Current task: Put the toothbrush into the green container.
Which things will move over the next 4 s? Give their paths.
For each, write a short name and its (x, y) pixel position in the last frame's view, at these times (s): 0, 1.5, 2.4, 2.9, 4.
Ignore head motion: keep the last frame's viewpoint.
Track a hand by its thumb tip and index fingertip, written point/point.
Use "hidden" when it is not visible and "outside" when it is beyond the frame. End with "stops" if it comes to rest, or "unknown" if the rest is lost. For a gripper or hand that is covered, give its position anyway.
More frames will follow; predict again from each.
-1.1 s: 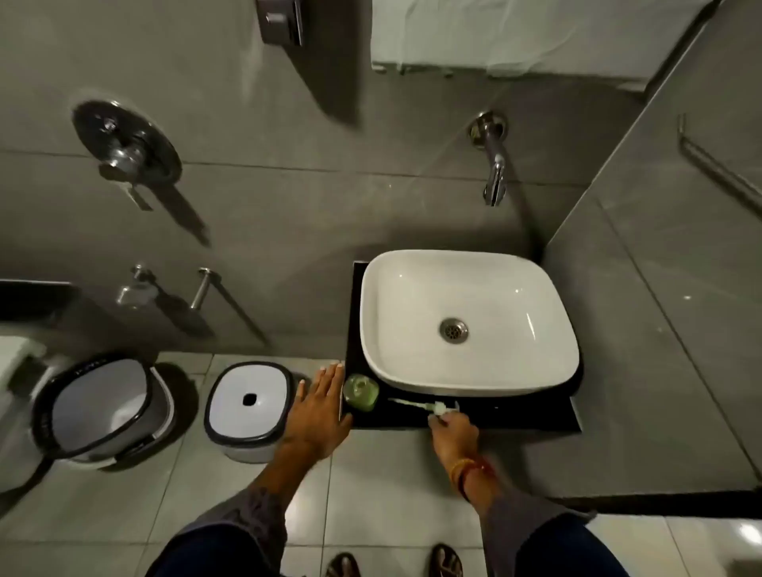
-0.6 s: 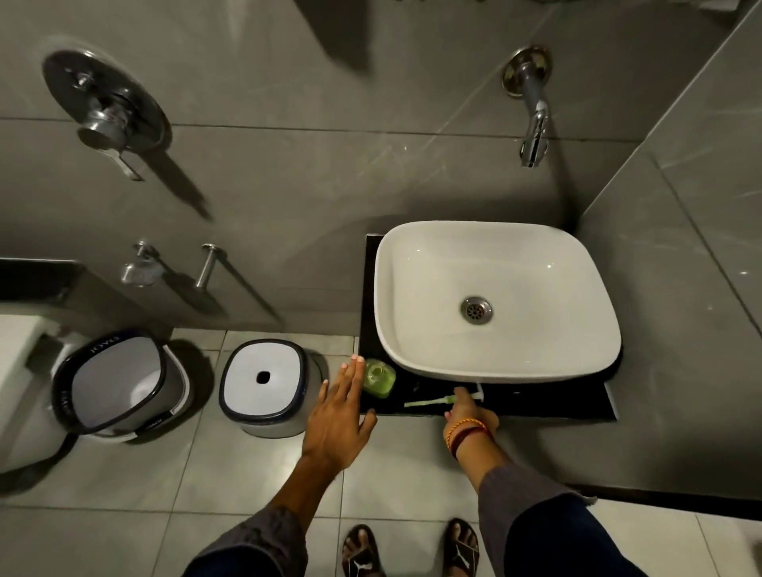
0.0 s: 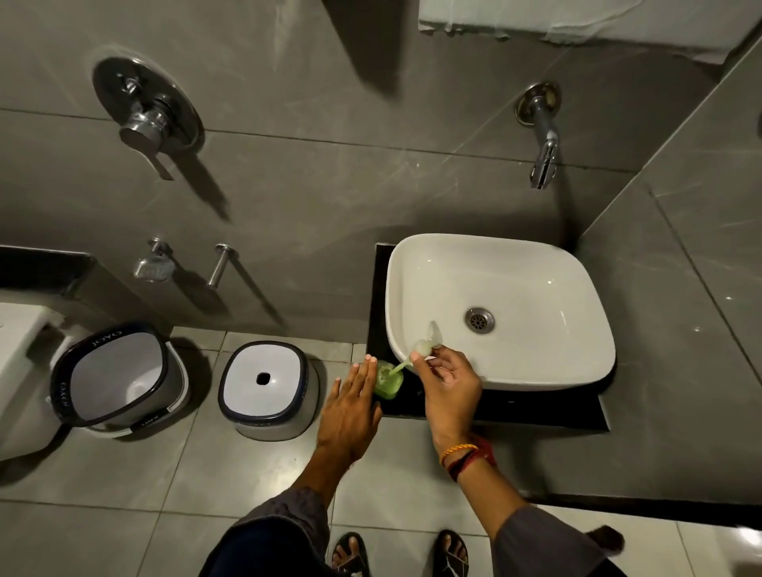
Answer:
white toothbrush-like pump head with thin stem: (417, 353) (386, 367) (387, 373) stops
right hand: (415, 356)/(430, 347) (378, 370)/(389, 364) (382, 375)/(391, 359) (386, 376)/(394, 363) (379, 381)/(389, 352)

